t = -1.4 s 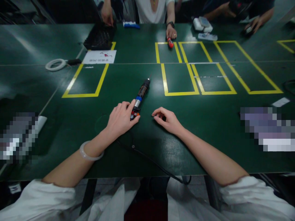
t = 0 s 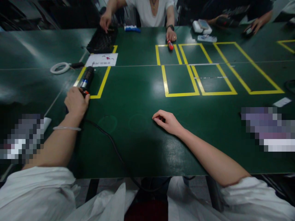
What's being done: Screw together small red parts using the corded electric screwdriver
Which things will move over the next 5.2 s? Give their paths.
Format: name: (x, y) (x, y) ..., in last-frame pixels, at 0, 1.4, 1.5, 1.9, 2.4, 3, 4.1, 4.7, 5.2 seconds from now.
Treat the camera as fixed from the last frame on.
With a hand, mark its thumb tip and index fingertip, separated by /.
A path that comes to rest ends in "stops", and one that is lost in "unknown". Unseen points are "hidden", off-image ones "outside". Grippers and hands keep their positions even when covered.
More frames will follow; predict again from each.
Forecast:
corded electric screwdriver: (85, 81) (86, 81) (86, 81) (86, 81) (86, 81) (86, 81) (86, 81) (86, 81) (100, 86)
small red switch part: (86, 92) (153, 114) stops
left hand: (90, 96)/(80, 90) (153, 114)/(155, 103) (153, 115)/(156, 103) (154, 120)/(158, 106) (154, 120)/(153, 115) (154, 119)/(153, 115) (154, 116)/(154, 114) (113, 92)/(106, 82) unknown
right hand: (155, 119)/(154, 121) (154, 121)/(153, 113) (154, 121)/(152, 114) (154, 120)/(154, 117) (155, 119)/(155, 116) (156, 118)/(156, 116) (155, 118)/(157, 113) (155, 118)/(156, 114) (155, 118)/(155, 115)

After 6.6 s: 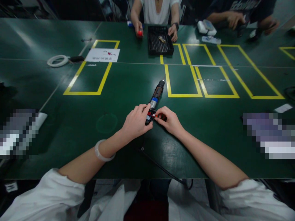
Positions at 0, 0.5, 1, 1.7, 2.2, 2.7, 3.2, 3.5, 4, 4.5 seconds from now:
corded electric screwdriver: (155, 100) (155, 100) (154, 100) (101, 80) (79, 76) stops
small red switch part: (153, 116) (154, 116) (151, 115) (100, 93) (78, 88) (113, 100) (155, 115) stops
left hand: (151, 121)/(151, 106) (153, 120)/(150, 106) (152, 118)/(148, 105) (106, 93)/(96, 86) (85, 86)/(73, 82) (83, 82)/(77, 81) (155, 113)/(159, 106) (154, 113)/(158, 109) (156, 119)/(155, 115) (157, 119)/(156, 116)

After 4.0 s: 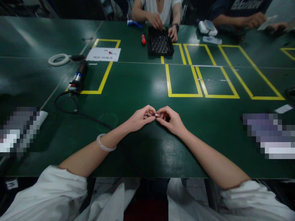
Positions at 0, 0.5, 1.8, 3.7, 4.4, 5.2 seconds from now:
corded electric screwdriver: (79, 76) (79, 76) (79, 76) (79, 76) (140, 95) (152, 100)
left hand: (156, 118)/(155, 114) (157, 119)/(156, 115) (157, 118)/(156, 116) (89, 88)/(77, 86) (140, 116)/(136, 101) (150, 123)/(148, 107)

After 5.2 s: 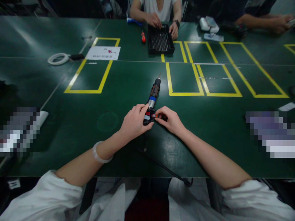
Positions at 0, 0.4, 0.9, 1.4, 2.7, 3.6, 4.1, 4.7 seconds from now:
corded electric screwdriver: (153, 99) (153, 100) (153, 98) (134, 88) (79, 71) stops
small red switch part: (154, 116) (153, 116) (153, 114) (132, 102) (81, 83) (75, 79) (145, 107) (154, 119)
left hand: (151, 122)/(149, 106) (151, 122)/(149, 106) (152, 117)/(149, 102) (134, 105)/(129, 91) (88, 83)/(75, 80) (81, 82)/(75, 79) (146, 109)/(150, 105) (153, 119)/(157, 106)

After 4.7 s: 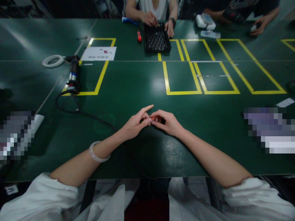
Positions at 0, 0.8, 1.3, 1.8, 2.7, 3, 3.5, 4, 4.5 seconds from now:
left hand: (151, 119)/(154, 106) (150, 120)/(151, 114) (151, 122)/(152, 118) (150, 119)/(150, 117) (150, 121)/(151, 117) (150, 121)/(152, 118) (150, 120)/(152, 117) (151, 122)/(150, 120) (150, 122)/(150, 119)

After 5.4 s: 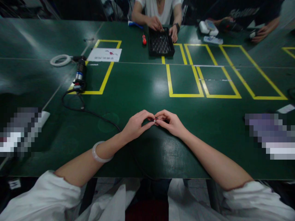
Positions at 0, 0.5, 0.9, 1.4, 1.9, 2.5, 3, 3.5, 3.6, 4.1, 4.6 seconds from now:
corded electric screwdriver: (80, 74) (80, 74) (80, 74) (80, 74) (80, 74) (80, 74) (80, 74) (81, 74) (81, 73) (92, 76) (141, 93)
small red switch part: (155, 120) (154, 120) (154, 119) (154, 119) (154, 120) (154, 119) (154, 119) (154, 119) (154, 119) (154, 119) (159, 114)
left hand: (154, 123)/(154, 120) (153, 122)/(153, 120) (153, 122)/(153, 119) (153, 121)/(153, 120) (153, 122)/(153, 120) (147, 115)/(149, 110) (89, 85)/(83, 77) (87, 88)/(78, 88) (87, 89)/(78, 88) (101, 92)/(90, 91) (144, 111)/(137, 102)
right hand: (155, 123)/(155, 118) (156, 122)/(156, 116) (156, 122)/(157, 118) (156, 122)/(155, 119) (156, 123)/(155, 120) (156, 122)/(155, 119) (156, 122)/(155, 119) (156, 121)/(156, 119) (156, 122)/(156, 119) (156, 122)/(155, 119) (160, 116)/(161, 114)

